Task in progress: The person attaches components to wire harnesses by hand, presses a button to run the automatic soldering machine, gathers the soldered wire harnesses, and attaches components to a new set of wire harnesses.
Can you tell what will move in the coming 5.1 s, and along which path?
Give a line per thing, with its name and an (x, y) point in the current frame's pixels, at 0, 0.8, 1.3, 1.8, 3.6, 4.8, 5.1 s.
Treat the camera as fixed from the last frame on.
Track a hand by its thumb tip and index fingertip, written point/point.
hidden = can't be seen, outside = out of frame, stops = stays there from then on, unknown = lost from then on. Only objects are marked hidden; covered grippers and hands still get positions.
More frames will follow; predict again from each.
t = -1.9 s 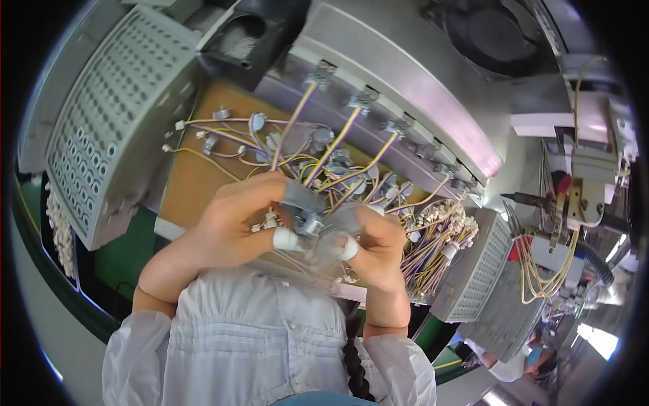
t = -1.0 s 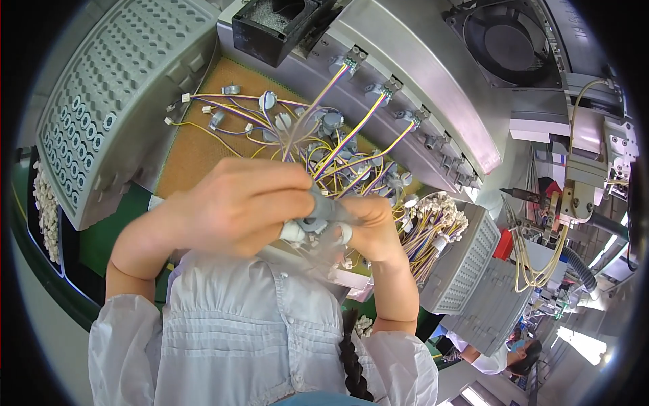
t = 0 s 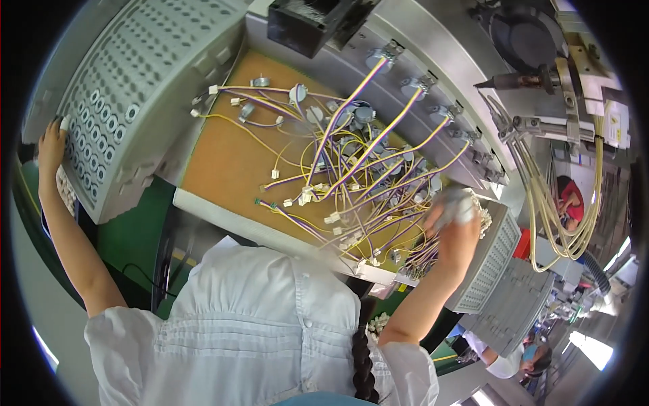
yellow-purple wire harness with motor: hidden (363, 228) (326, 236) (336, 233) (419, 208) hidden hidden
left hand: (59, 131)/(57, 119) (53, 143)/(49, 127) (264, 193)/(278, 157) (316, 226)/(332, 185) (289, 213)/(294, 201) (173, 145)/(167, 102) (310, 213)/(329, 178)
right hand: (458, 192)/(434, 191) (400, 247)/(395, 224) (322, 220)/(323, 205) (336, 232)/(345, 224) (477, 171)/(453, 162) (335, 201)/(338, 192) (329, 225)/(348, 222)

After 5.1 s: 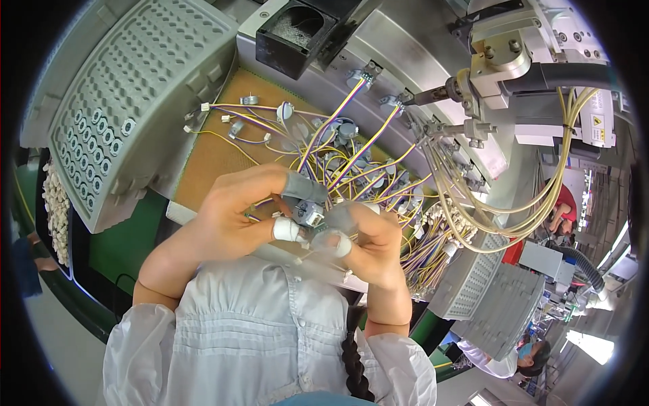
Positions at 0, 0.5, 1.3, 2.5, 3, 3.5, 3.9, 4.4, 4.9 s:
yellow-purple wire harness with motor: (316, 239) (324, 246) (335, 242) hidden hidden hidden hidden hidden hidden
yellow-purple wire harness with motor: hidden hidden hidden hidden hidden hidden (328, 188) (307, 220) (300, 235)
left hand: (296, 225)/(312, 193) (297, 238)/(303, 212) (315, 230)/(330, 196) (232, 207)/(236, 189) (184, 196)/(181, 169) (53, 167)/(51, 155) (51, 164)/(41, 148) (293, 210)/(301, 178) (274, 226)/(281, 202)
right hand: (313, 236)/(332, 233) (325, 246)/(330, 241) (328, 243)/(325, 228) (442, 228)/(420, 229) (260, 197)/(254, 164) (295, 176)/(296, 156) (345, 172)/(346, 159) (308, 213)/(319, 210) (298, 239)/(317, 231)

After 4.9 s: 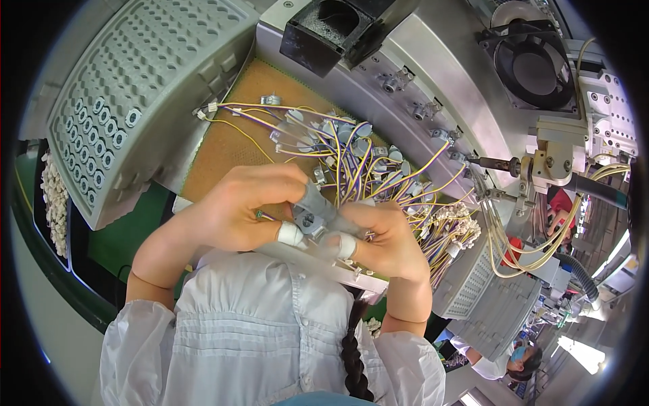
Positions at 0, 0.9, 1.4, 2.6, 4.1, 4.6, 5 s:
yellow-purple wire harness with motor: (319, 240) (329, 226) (366, 147) (349, 122) stops
yellow-purple wire harness with motor: hidden hidden hidden hidden (338, 230) (343, 211) (381, 156)
left hand: (293, 229)/(302, 206) (300, 208)/(312, 177) (255, 221)/(257, 217) (93, 138)/(95, 113) (311, 214)/(327, 193) (330, 210)/(338, 175) (291, 169)/(282, 142)
right hand: (318, 244)/(335, 235) (324, 217)/(315, 205) (393, 120)/(363, 107) (328, 205)/(319, 183) (341, 229)/(348, 231) (345, 203)/(335, 193) (420, 134)/(385, 126)

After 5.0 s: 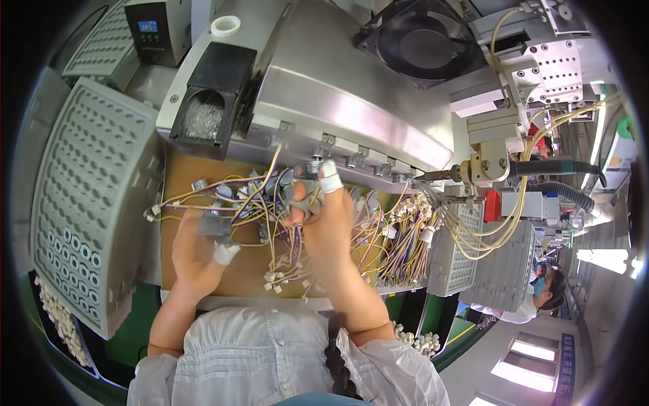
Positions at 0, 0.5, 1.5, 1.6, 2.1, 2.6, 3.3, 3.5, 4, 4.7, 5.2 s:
yellow-purple wire harness with motor: hidden hidden (384, 212) (384, 212) (384, 212) (384, 212) (384, 212) (384, 212) (389, 195) (391, 238) (299, 298)
yellow-purple wire harness with motor: hidden hidden (402, 218) (402, 218) (402, 218) (402, 218) (402, 218) (402, 218) (410, 209) (411, 246) (325, 297)
yellow-purple wire harness with motor: (302, 203) (281, 198) stops
left hand: (235, 243)/(218, 223) (215, 250)/(204, 216) (178, 290)/(175, 274) (178, 288)/(176, 274) (180, 289)/(178, 276) (183, 290)/(182, 280) (182, 314)/(179, 306) (217, 296)/(215, 282) (401, 199)/(399, 202) (400, 244)/(403, 239) (313, 289)/(319, 278)
right hand: (330, 167)/(298, 171) (311, 182)/(305, 160) (414, 192)/(435, 179) (405, 188)/(427, 174) (406, 186)/(428, 177) (409, 192)/(432, 182) (341, 322)/(339, 321) (343, 329)/(341, 324) (331, 305)/(328, 300) (302, 292)/(306, 286) (310, 282)/(309, 284)

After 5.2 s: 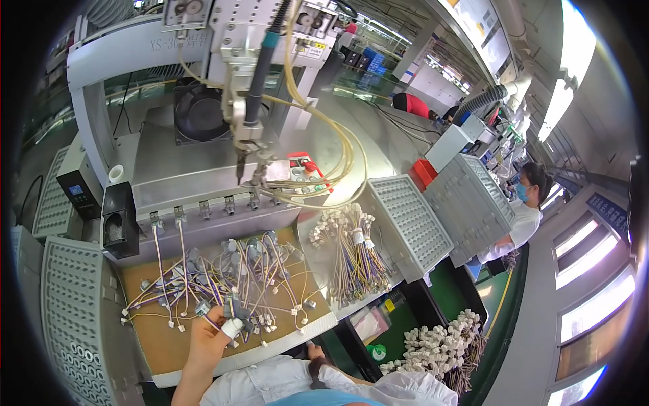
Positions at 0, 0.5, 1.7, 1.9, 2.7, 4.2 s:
left hand: (238, 321)/(241, 312) (234, 328)/(235, 318) (231, 330)/(232, 322) (230, 329)/(231, 322) (235, 331)/(233, 318) (242, 339)/(241, 321)
right hand: (304, 341)/(307, 345) (305, 342)/(309, 347) (309, 342)/(312, 347) (308, 347)/(312, 345) (313, 343)/(316, 350) (335, 215)/(339, 195)

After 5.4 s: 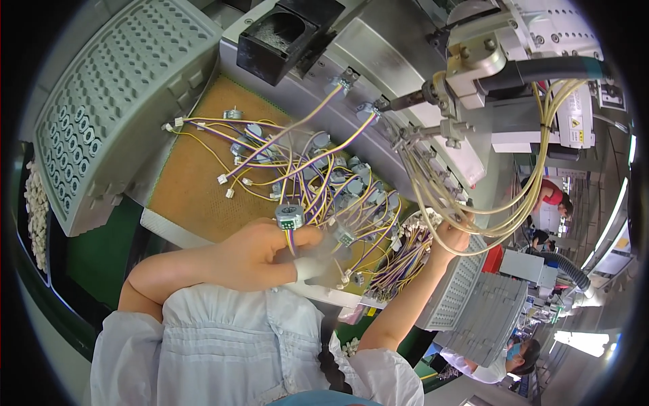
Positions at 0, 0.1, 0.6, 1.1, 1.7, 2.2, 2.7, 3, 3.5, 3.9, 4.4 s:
yellow-purple wire harness with motor: (286, 130) (286, 130) (286, 130) (318, 119) (342, 146) (315, 229) (305, 241) (305, 247) stops
yellow-purple wire harness with motor: (327, 152) (327, 152) (327, 152) (327, 152) (352, 150) (331, 235) (321, 247) (322, 254) (325, 254) stops
left hand: (307, 270)/(318, 257) (310, 267)/(318, 255) (343, 224)/(345, 204) (320, 140)/(308, 123) (345, 170)/(349, 159) (309, 258)/(311, 241) (297, 267)/(300, 253) (298, 270)/(302, 256) (299, 269)/(302, 255) stops
right hand: (452, 214)/(470, 204) (454, 216)/(470, 203) (449, 219)/(464, 212) (444, 223)/(464, 218) (401, 313)/(400, 304) (308, 308)/(302, 306) (327, 297)/(322, 295) (323, 291)/(318, 289) (319, 289)/(315, 288) (316, 288)/(311, 287) (312, 287)/(306, 287)

